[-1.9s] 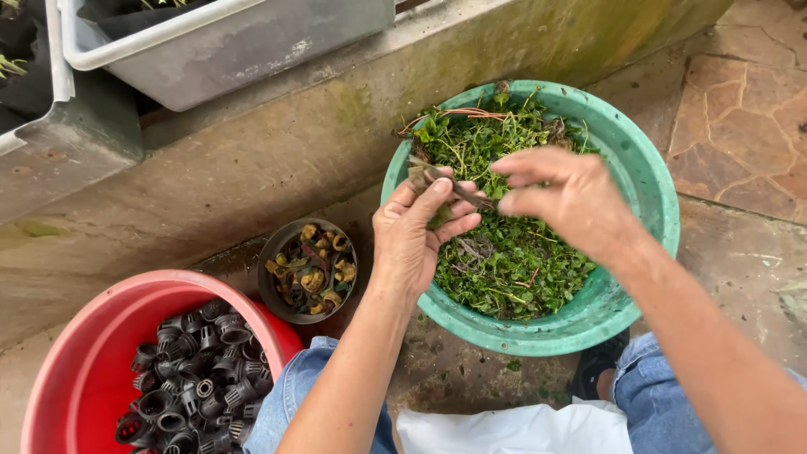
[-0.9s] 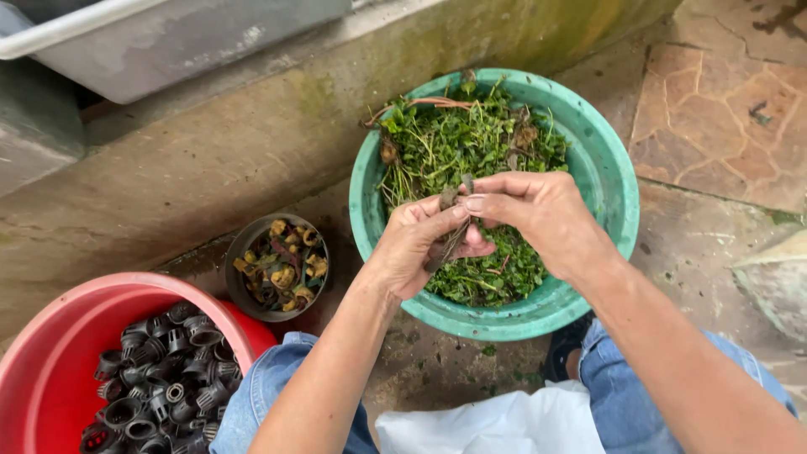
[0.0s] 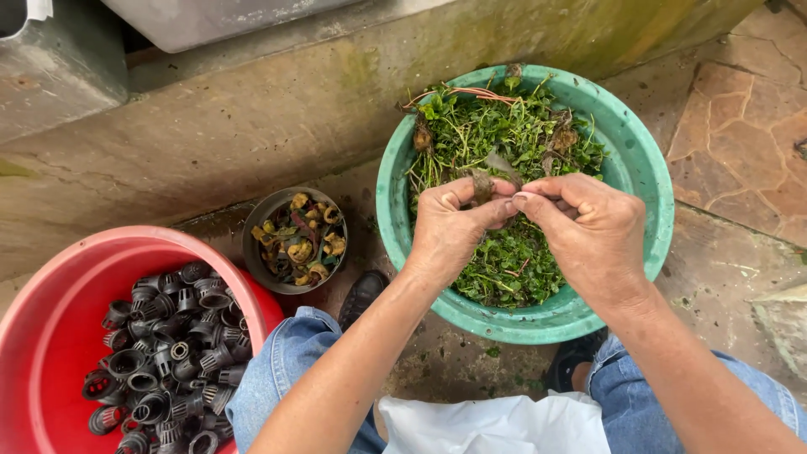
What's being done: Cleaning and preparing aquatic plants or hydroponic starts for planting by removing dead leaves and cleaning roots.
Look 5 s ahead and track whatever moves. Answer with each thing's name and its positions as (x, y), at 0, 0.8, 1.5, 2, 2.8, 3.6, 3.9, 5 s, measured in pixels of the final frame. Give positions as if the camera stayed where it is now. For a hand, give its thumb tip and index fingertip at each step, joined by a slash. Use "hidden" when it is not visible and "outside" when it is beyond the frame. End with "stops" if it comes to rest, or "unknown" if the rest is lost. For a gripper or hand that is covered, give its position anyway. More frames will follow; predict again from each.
gray-brown fabric wick strip: (502, 174) (483, 171) (483, 176) (454, 159) (490, 186) (499, 197) (502, 185) (505, 200)
left hand: (510, 202)/(510, 188) (469, 170)/(474, 172) (463, 166)/(470, 168) (433, 149)/(440, 148) (482, 174)/(488, 167) (514, 216)/(524, 170) (489, 226)/(513, 203) (495, 197)/(510, 179)
right hand: (525, 197)/(532, 188) (587, 166)/(586, 163) (518, 206)/(520, 196) (552, 194)/(543, 185) (512, 231)/(505, 209) (541, 191)/(535, 180) (550, 192)/(546, 180) (530, 207)/(532, 193)

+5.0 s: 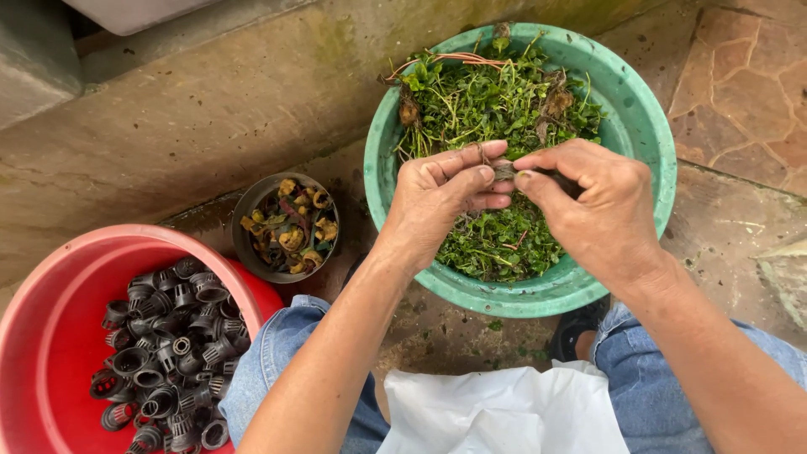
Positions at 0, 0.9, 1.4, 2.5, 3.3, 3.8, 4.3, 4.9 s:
gray-brown fabric wick strip: (497, 170) (504, 161) (458, 147) (516, 158) (495, 170) (480, 173) (485, 158) (480, 158)
left hand: (486, 168)/(502, 148) (480, 158)/(484, 152) (428, 128)/(439, 114) (500, 161)/(511, 166) (480, 153)/(489, 163) (464, 149)/(473, 151) (470, 147)/(474, 148) (467, 152)/(464, 157)
right hand: (524, 177)/(524, 161) (564, 147)/(569, 150) (622, 103)/(623, 87) (536, 177)/(536, 158) (517, 182)/(516, 169) (516, 206)/(520, 204) (512, 186)/(510, 174) (513, 179)/(518, 180)

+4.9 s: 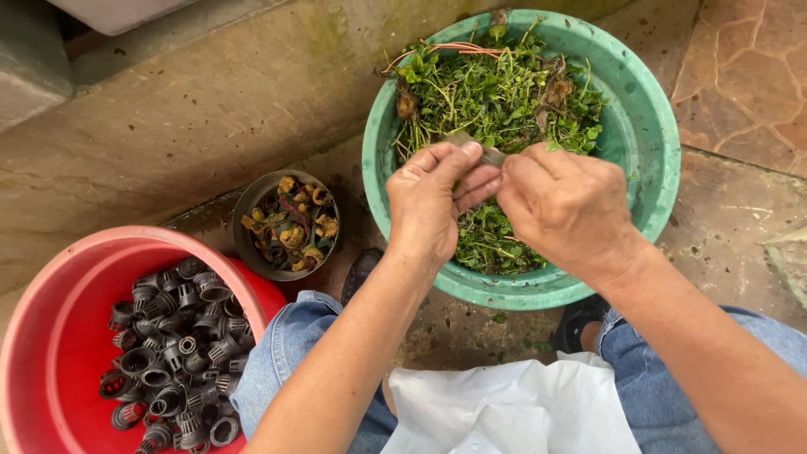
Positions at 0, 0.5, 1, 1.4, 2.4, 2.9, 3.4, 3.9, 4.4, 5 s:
gray-brown fabric wick strip: (482, 150) (478, 134) (476, 140) (455, 140) (464, 189) hidden hidden hidden hidden hidden
leafy plant bunch with long red stem: hidden hidden hidden hidden hidden hidden (504, 246) (580, 206) (583, 202) (603, 211)
clump of brown roots: hidden hidden hidden hidden hidden hidden hidden (541, 222) (524, 202) (575, 227)
left hand: (469, 144)/(466, 150) (456, 132)/(455, 127) (477, 151)/(452, 122) (444, 139)/(433, 117) (426, 161)/(433, 163) (320, 197)/(313, 194) (412, 166)/(420, 158) (510, 238)/(504, 198) (493, 197)/(493, 206) (517, 239)/(524, 215)
right hand: (516, 171)/(521, 172) (515, 175)/(520, 164) (529, 171)/(516, 149) (533, 197)/(541, 195) (494, 206)/(488, 174) (523, 198)/(517, 198) (515, 258)/(507, 242) (611, 205)/(604, 183) (624, 197)/(618, 187) (635, 190)/(609, 181)

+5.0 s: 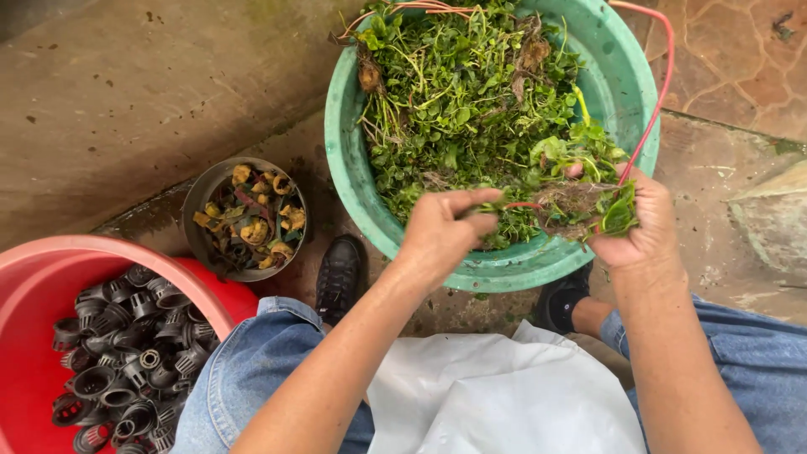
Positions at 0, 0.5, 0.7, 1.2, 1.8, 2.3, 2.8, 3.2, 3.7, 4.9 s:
leafy plant bunch with long red stem: (585, 187) (588, 176) (600, 173) (627, 123) (595, 117) (654, 110) (524, 105) (524, 105) (524, 105) hidden
short red stem piece: (520, 206) (439, 197) (446, 199) (400, 181) (459, 201) (388, 168) (422, 182) hidden hidden (558, 18)
clump of brown roots: (555, 204) (494, 199) (490, 200) (441, 180) (492, 214) (431, 156) (450, 169) (491, 136) hidden hidden
leafy plant bunch with long roots: hidden hidden hidden hidden hidden hidden hidden hidden (488, 202) (593, 160)
left hand: (495, 224)/(500, 196) (477, 208)/(493, 187) (464, 205)/(493, 169) (433, 191)/(444, 149) (493, 214)/(493, 214) (421, 159)/(417, 139) (427, 152)/(441, 154) (392, 133)/(401, 130) (403, 148)/(414, 135) (524, 193)/(522, 173)
right hand: (618, 160)/(590, 150) (626, 156)/(607, 150) (629, 158)/(610, 150) (652, 107)/(634, 107) (621, 99)/(614, 97) (681, 72)/(667, 65) (467, 177)/(463, 123) (513, 106)/(506, 83) (440, 214)/(475, 171) (633, 132)/(605, 117)

